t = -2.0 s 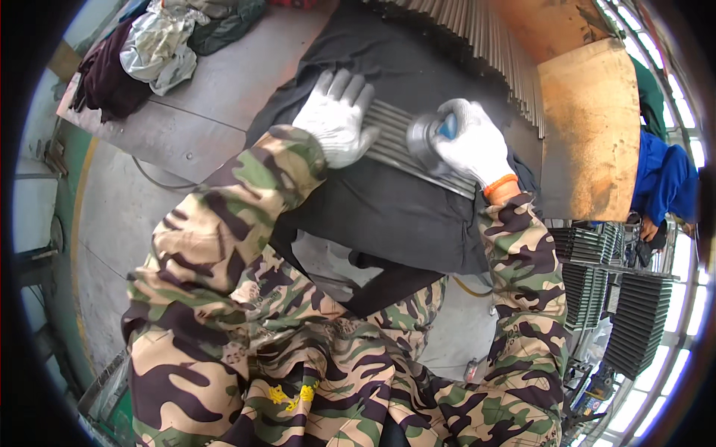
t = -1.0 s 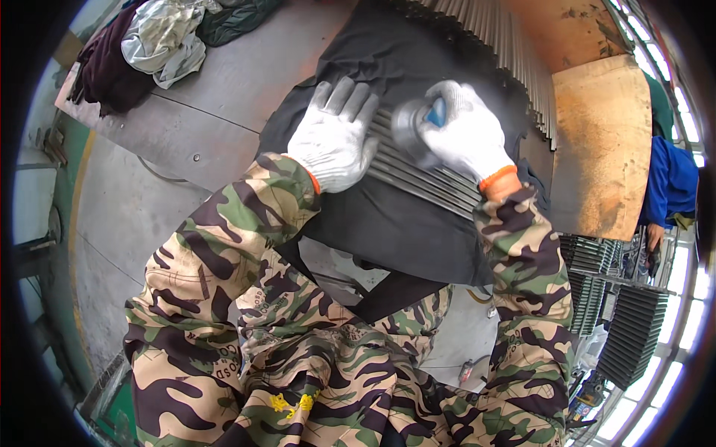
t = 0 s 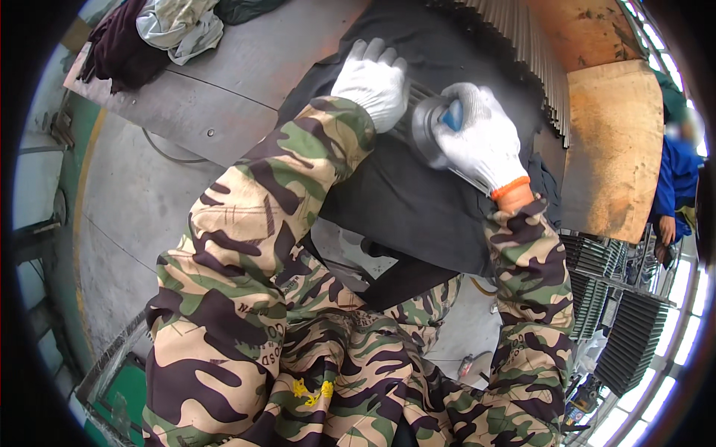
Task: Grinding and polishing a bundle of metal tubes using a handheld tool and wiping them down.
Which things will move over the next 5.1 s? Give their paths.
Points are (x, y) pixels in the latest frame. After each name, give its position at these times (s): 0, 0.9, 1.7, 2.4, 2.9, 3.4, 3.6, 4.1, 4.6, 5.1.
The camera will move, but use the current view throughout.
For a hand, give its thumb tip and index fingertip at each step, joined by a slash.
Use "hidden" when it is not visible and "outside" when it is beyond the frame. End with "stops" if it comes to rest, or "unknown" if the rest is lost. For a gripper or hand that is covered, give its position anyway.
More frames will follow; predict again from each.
blue pneumatic orbital sander: (442, 124) (457, 128) (495, 160) (478, 152) (451, 133) (472, 112) (539, 144) (552, 178) (552, 175) (561, 185)
bundle of metal tubes: (409, 117) (420, 121) (424, 134) (411, 145) (401, 151) (412, 148) (420, 154) (417, 153) (411, 156) (423, 154)
left hand: (401, 83)/(401, 66) (404, 92)/(406, 57) (401, 98)/(399, 64) (378, 126)/(389, 83) (382, 115)/(388, 77) (392, 107)/(396, 71) (383, 132)/(390, 70) (357, 161)/(390, 88) (352, 162)/(380, 93) (362, 155)/(393, 92)
right hand: (442, 116)/(451, 96) (459, 117)/(468, 98) (490, 154)/(498, 138) (475, 142)/(475, 126) (443, 119)/(449, 100) (473, 108)/(472, 88) (535, 142)/(540, 121) (556, 174)/(565, 165) (549, 171)/(557, 163) (481, 178)/(506, 145)

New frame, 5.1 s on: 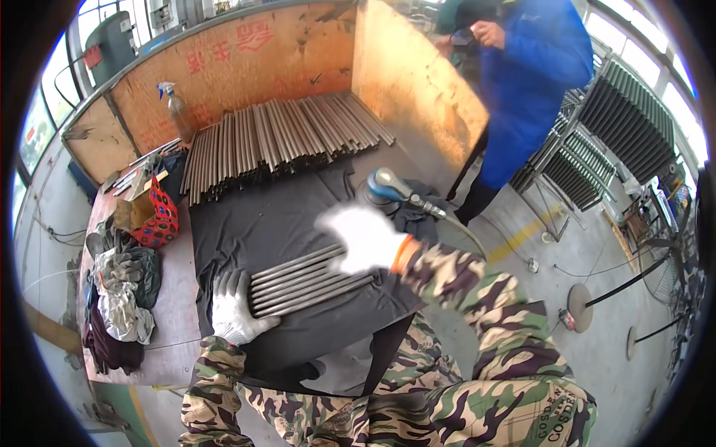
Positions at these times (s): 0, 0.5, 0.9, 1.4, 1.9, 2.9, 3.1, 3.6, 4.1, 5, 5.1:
bundle of metal tubes: (300, 283) (286, 285) (281, 291) (279, 298) (272, 298) (280, 301) (287, 301) (270, 232) (372, 162) (285, 271) (287, 273)
left hand: (270, 320)/(243, 273) (272, 319)/(242, 274) (270, 319)/(242, 292) (266, 321)/(244, 298) (261, 318)/(244, 301) (265, 320)/(254, 306) (267, 323)/(258, 308) (286, 299)/(286, 275) (269, 337)/(238, 302) (226, 304)/(222, 290) (226, 305)/(222, 292)
right hand: (334, 260)/(326, 221) (325, 295)/(309, 257) (322, 294)/(312, 272) (317, 299)/(314, 286) (310, 293)/(302, 286) (315, 292)/(306, 281) (318, 295)/(308, 282) (328, 263)/(317, 245) (343, 200)/(343, 180) (263, 280)/(254, 282) (262, 295)/(253, 299)

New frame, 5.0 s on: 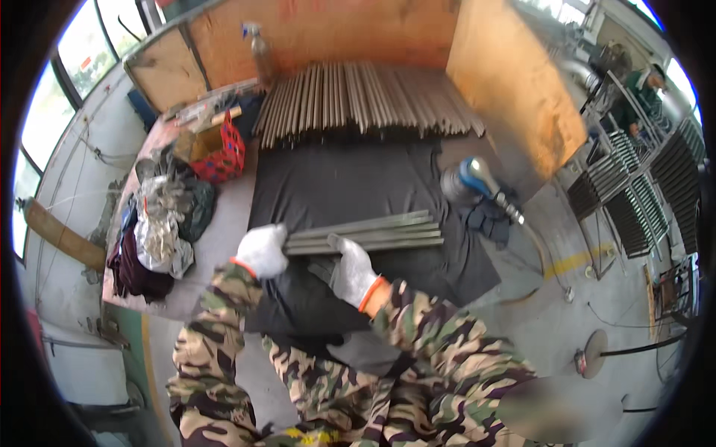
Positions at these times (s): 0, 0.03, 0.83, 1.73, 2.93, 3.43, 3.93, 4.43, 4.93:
blue pneumatic orbital sander: (470, 179) (470, 179) (470, 179) (463, 171) (411, 213) (412, 211) (411, 222) (410, 225) (403, 228)
left hand: (281, 253)/(281, 238) (281, 254)/(280, 240) (325, 267)/(297, 223) (320, 272)/(296, 219) (343, 241)/(314, 210) (339, 244)/(312, 214) (335, 243)/(313, 216) (341, 243)/(315, 213) (344, 229)/(316, 205)
right hand: (328, 239)/(318, 238) (323, 253)/(312, 255) (392, 239)/(394, 200) (455, 172)/(463, 141) (411, 214)/(410, 195) (411, 212)/(409, 194) (411, 218)/(409, 200) (409, 221)/(405, 202) (406, 225)/(399, 208)

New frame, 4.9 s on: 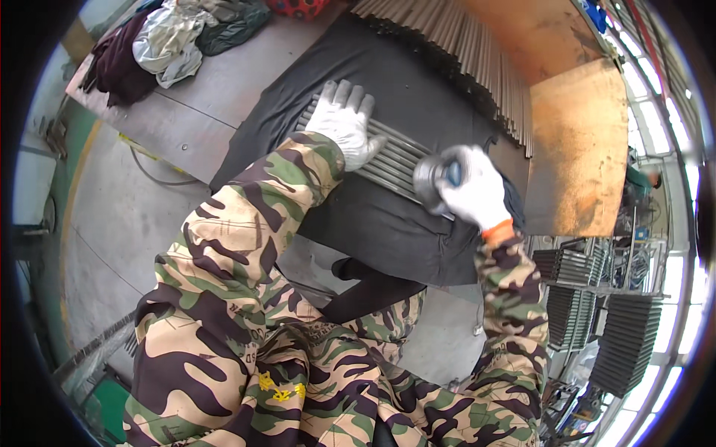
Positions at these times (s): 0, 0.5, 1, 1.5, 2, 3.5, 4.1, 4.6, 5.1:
blue pneumatic orbital sander: (443, 179) (437, 169) (440, 180) (436, 190) (420, 185) (445, 181) (440, 198) (444, 199) (455, 204)
bundle of metal tubes: (381, 154) (382, 158) (376, 161) (376, 164) (371, 166) (377, 163) (369, 168) (380, 163) (380, 173)
left hand: (381, 138)/(370, 96) (381, 151)/(370, 106) (370, 156)/(365, 109) (368, 153)/(365, 113) (372, 147)/(368, 112) (361, 141)/(360, 107) (362, 145)/(359, 110) (384, 143)/(378, 108) (386, 158)/(380, 122)
right hand: (443, 177)/(448, 159) (437, 168)/(443, 151) (441, 178)/(448, 161) (438, 186)/(443, 170) (426, 176)/(427, 159) (446, 182)/(446, 164) (445, 192)/(447, 176) (445, 195)/(448, 179) (456, 196)/(460, 180)

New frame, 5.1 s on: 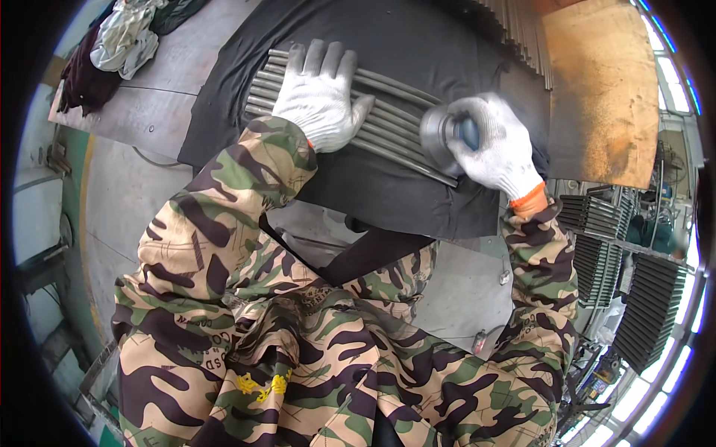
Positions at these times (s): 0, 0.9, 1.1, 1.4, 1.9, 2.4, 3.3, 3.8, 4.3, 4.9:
blue pneumatic orbital sander: (454, 135) (415, 112) (432, 103) (428, 122) (445, 123) (445, 115) (440, 113) (438, 96) (422, 113) (428, 94)
bundle of metal tubes: (360, 110) (357, 97) (372, 100) (352, 106) (361, 92) (360, 98) (361, 99) (356, 100) (355, 111) (364, 107)
left hand: (365, 92)/(350, 53) (370, 68)/(357, 40) (380, 73)/(362, 40) (364, 143)/(366, 68) (387, 86)/(375, 47) (380, 94)/(368, 57) (371, 80)/(361, 46) (363, 82)/(354, 44) (362, 101)/(357, 60) (363, 83)/(346, 42)
right hand: (455, 126)/(457, 106) (411, 105)/(414, 87) (423, 97)/(426, 78) (428, 115)/(429, 95) (443, 119)/(447, 100) (443, 114)/(447, 96) (446, 106)/(444, 88) (442, 96)/(439, 78) (427, 109)/(426, 93) (424, 89)/(426, 69)

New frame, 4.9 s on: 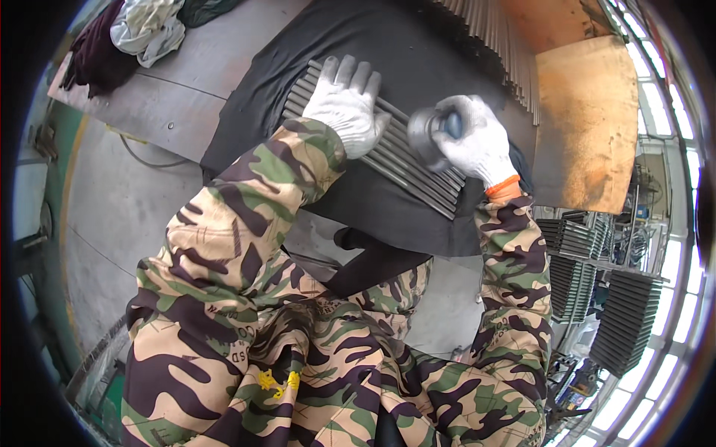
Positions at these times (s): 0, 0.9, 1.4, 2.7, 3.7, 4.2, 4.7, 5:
blue pneumatic orbital sander: (440, 132) (430, 155) (439, 143) (514, 144) (521, 137) (544, 143) stops
bundle of metal tubes: (380, 136) (374, 133) (379, 132) (372, 148) (366, 151) (364, 147) (370, 136) (371, 123)
left hand: (382, 114)/(371, 73) (380, 114)/(374, 82) (385, 105)/(374, 74) (354, 184)/(385, 110) (358, 191)/(380, 112) (349, 177)/(378, 103) (304, 146)/(322, 79) (323, 128)/(332, 64)
right hand: (437, 128)/(441, 110) (428, 153)/(432, 134) (436, 139)/(439, 122) (512, 137)/(518, 124) (530, 137)/(531, 131) (465, 148)/(488, 117) (412, 187)/(426, 133) (422, 151)/(441, 116)

